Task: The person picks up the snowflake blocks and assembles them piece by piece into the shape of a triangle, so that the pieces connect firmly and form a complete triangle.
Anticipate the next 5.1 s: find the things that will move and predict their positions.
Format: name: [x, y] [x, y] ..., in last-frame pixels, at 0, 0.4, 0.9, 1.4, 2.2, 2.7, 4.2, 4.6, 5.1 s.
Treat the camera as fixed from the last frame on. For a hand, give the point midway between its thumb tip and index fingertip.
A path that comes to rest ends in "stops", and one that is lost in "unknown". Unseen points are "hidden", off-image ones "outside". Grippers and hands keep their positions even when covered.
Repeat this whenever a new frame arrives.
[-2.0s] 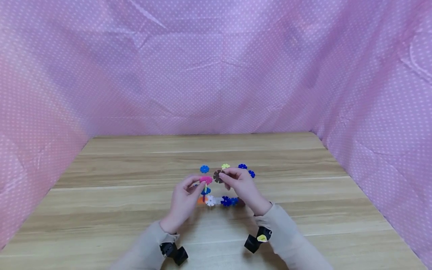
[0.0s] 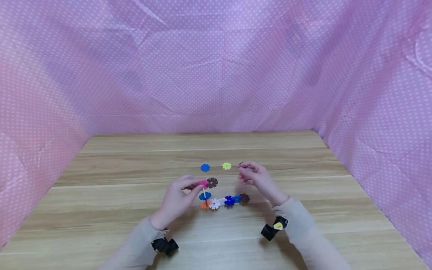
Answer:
dark blue snowflake block: [252, 173] [252, 173] [251, 173] [251, 172] [253, 171] [244, 174] [221, 175] [221, 177] [221, 180]
left hand: [204, 187] [201, 185] [201, 182] [201, 179] [201, 178] [201, 176] [202, 178] [203, 179] [204, 183]
right hand: [238, 170] [251, 167] [248, 170] [247, 173] [247, 176] [242, 177] [220, 177] stops

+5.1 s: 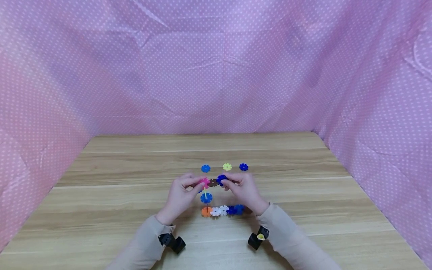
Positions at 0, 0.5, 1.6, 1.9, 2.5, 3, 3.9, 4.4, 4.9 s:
right hand: [220, 179] [218, 182] [221, 178] [233, 172] [246, 166] [246, 164] [241, 170] [243, 172] [238, 174]

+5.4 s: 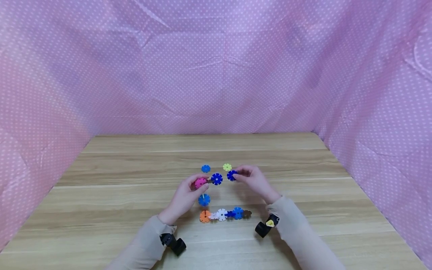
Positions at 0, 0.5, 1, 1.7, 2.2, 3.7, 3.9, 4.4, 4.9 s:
multicolored snowflake block assembly: [215, 215] [215, 215] [215, 212] [215, 210] [213, 214] [198, 216] stops
brown snowflake block: [209, 181] [209, 181] [211, 181] [211, 182] [208, 186] [190, 184] stops
dark blue snowflake block: [217, 179] [217, 179] [219, 179] [219, 179] [216, 182] [197, 181] stops
dark blue snowflake block: [232, 175] [228, 177] [228, 175] [229, 176] [225, 179] [207, 178] stops
left hand: [207, 183] [207, 183] [211, 183] [211, 183] [215, 184] [197, 183] stops
right hand: [231, 177] [227, 175] [228, 174] [228, 175] [224, 178] [229, 171] [230, 169] [226, 166] [223, 174]

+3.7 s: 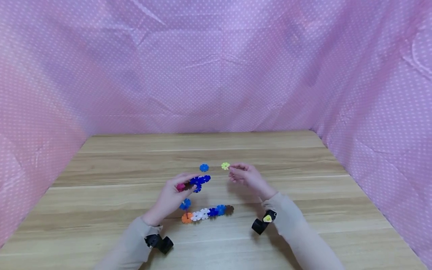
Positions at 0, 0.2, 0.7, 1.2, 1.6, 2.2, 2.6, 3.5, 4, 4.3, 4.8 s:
dark blue snowflake block: [196, 181] [194, 180] [194, 180] [195, 180] [196, 181] [198, 181] [200, 182] stops
yellow snowflake block: [225, 166] [225, 166] [225, 166] [227, 169] [230, 173] [227, 178] [224, 178] [221, 180] stops
left hand: [196, 183] [193, 183] [193, 183] [194, 183] [195, 183] [198, 184] [200, 184] [205, 187] stops
right hand: [228, 170] [229, 168] [224, 165] [222, 173] [227, 177] [225, 183] [221, 182] [217, 179] stops

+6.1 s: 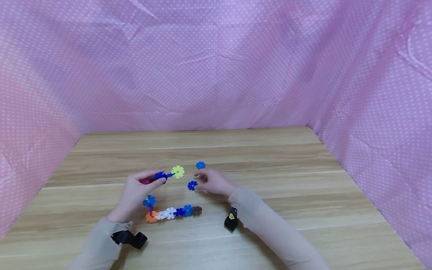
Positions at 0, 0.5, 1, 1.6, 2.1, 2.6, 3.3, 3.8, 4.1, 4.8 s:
multicolored snowflake block assembly: [163, 214] [161, 215] [164, 218] [173, 220] [179, 215] [181, 211] [182, 210] [183, 209] [185, 209] [186, 212]
brown snowflake block: [152, 178] [151, 180] [154, 182] [163, 184] [172, 184] [175, 185] [176, 184] [176, 186] [179, 188] [180, 190]
dark blue snowflake block: [160, 177] [159, 177] [162, 180] [171, 182] [180, 181] [183, 181] [184, 181] [185, 182] [189, 184] [190, 187]
dark blue snowflake block: [169, 175] [168, 175] [171, 178] [181, 180] [189, 180] [193, 180] [193, 180] [196, 181] [199, 182] [200, 185]
yellow snowflake block: [178, 172] [177, 172] [180, 175] [190, 177] [199, 176] [202, 176] [204, 177] [206, 178] [208, 180] [209, 181]
dark blue snowflake block: [192, 185] [194, 187] [197, 193] [207, 176] [211, 173] [214, 173] [215, 174] [215, 177] stops
left hand: [161, 177] [160, 177] [162, 180] [174, 183] [184, 183] [187, 183] [188, 183] [190, 184] [193, 186] [195, 190]
right hand: [192, 183] [190, 189] [194, 194] [204, 176] [208, 171] [211, 172] [212, 173] [212, 177] [214, 179] [215, 179]

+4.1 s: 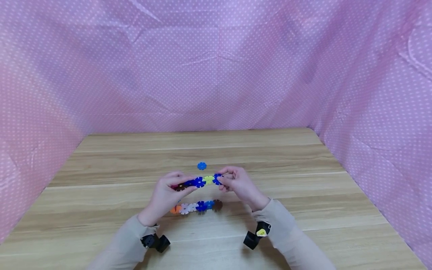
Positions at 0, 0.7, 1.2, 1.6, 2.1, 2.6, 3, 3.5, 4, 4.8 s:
multicolored snowflake block assembly: [186, 208] [187, 212] [186, 211] [186, 212] [186, 203] [197, 199] [198, 199] [200, 197] [199, 195] [173, 189]
yellow snowflake block: [209, 180] [210, 181] [209, 183] [209, 181] [208, 181] [207, 182] [208, 183] [208, 184] [207, 182] [176, 167]
dark blue snowflake block: [218, 179] [218, 180] [218, 184] [217, 180] [217, 181] [215, 182] [216, 183] [216, 182] [212, 182] [183, 164]
left hand: [194, 186] [196, 190] [194, 188] [194, 188] [196, 182] [204, 185] [205, 185] [205, 184] [202, 184] [171, 169]
right hand: [215, 179] [216, 180] [215, 184] [214, 180] [214, 181] [212, 183] [213, 182] [213, 182] [208, 182] [209, 165]

